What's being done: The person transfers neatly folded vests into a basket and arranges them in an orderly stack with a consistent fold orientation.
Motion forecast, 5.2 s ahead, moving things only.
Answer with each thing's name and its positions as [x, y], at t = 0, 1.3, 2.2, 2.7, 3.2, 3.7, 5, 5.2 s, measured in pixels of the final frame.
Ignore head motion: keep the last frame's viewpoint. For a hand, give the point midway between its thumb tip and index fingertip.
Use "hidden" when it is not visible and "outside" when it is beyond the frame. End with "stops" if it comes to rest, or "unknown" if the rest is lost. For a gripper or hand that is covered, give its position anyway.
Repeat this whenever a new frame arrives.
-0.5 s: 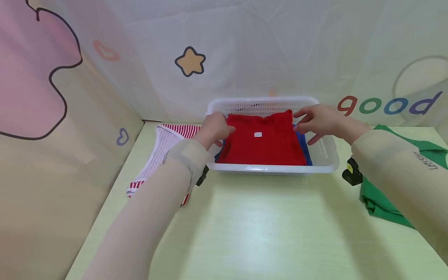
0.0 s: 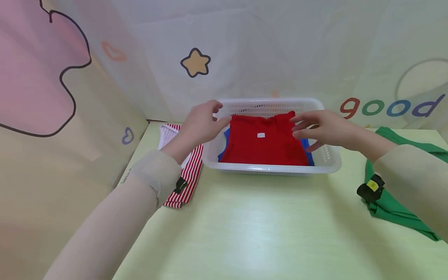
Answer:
red and white striped vest: [188, 170] [172, 162] [167, 176] [163, 191] [164, 193] [168, 196] [160, 205] [166, 207]
left hand: [226, 116] [200, 160] [197, 179] [191, 198] [190, 187] [193, 159] [196, 186] [201, 194]
right hand: [290, 131] [300, 183] [308, 194] [308, 194] [306, 195] [303, 198] [303, 202] [302, 201]

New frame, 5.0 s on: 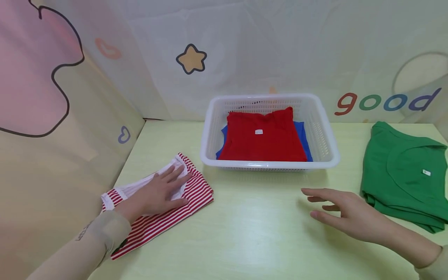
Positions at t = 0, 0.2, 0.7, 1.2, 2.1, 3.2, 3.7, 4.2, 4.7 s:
red and white striped vest: [158, 204] [164, 206] [183, 217] [189, 218] [200, 220] [201, 219] [201, 220] [201, 221] [201, 224]
left hand: [194, 184] [200, 193] [219, 210] unknown
right hand: [302, 198] [301, 198] [298, 198] [297, 200] [271, 198] [252, 199] [245, 198] [237, 200] [229, 204]

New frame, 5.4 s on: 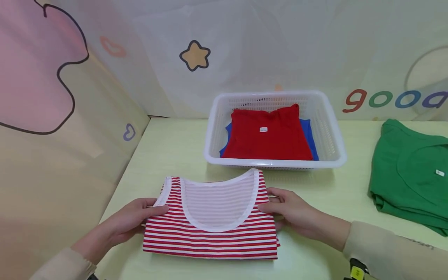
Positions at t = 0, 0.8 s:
red and white striped vest: [214, 217] [242, 187]
left hand: [176, 204] [187, 171]
right hand: [256, 195] [298, 159]

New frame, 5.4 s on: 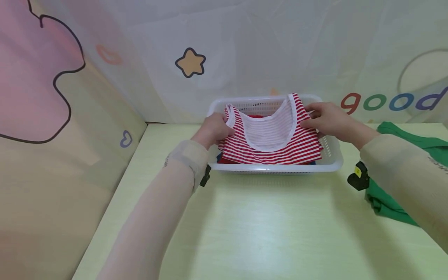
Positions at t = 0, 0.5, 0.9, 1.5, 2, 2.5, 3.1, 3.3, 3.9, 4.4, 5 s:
left hand: [233, 131] [230, 130] [229, 130] [224, 126] [234, 139] [235, 144] [238, 135] [241, 129] [238, 119] [220, 128] [187, 160]
right hand: [296, 120] [294, 123] [295, 124] [302, 120] [290, 135] [288, 140] [293, 129] [300, 125] [334, 116] [351, 130] [368, 142]

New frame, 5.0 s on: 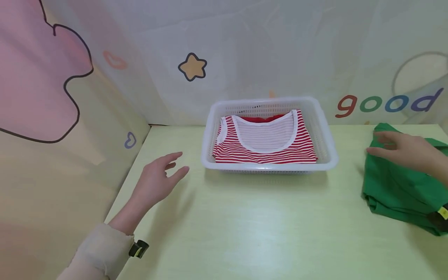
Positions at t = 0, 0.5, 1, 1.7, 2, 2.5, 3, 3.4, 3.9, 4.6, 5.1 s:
green folded vest: [407, 179] [404, 175] [407, 175] [401, 178] [396, 185] [393, 199] [390, 205] [390, 205] [390, 212] [387, 225] [369, 226]
left hand: [188, 159] [197, 180] [223, 194] [235, 197] [236, 197] [235, 197] [234, 197] [234, 196] [234, 199] [236, 199] unknown
right hand: [364, 142] [367, 151] [371, 150] [364, 160] [359, 169] [351, 181] [348, 180] [352, 172] [347, 184] [336, 209] [318, 219]

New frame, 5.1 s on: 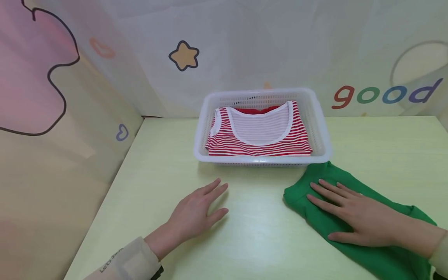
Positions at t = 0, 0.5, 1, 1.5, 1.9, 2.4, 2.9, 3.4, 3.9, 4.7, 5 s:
green folded vest: [361, 220] [340, 221] [315, 221] [309, 223] [309, 223] [309, 223] [309, 223] [308, 224] [306, 229] [299, 228] [299, 229]
right hand: [311, 213] [296, 221] [274, 226] [274, 221] [318, 208] [366, 198] [375, 205] [359, 210] [343, 213] [322, 212] [317, 213]

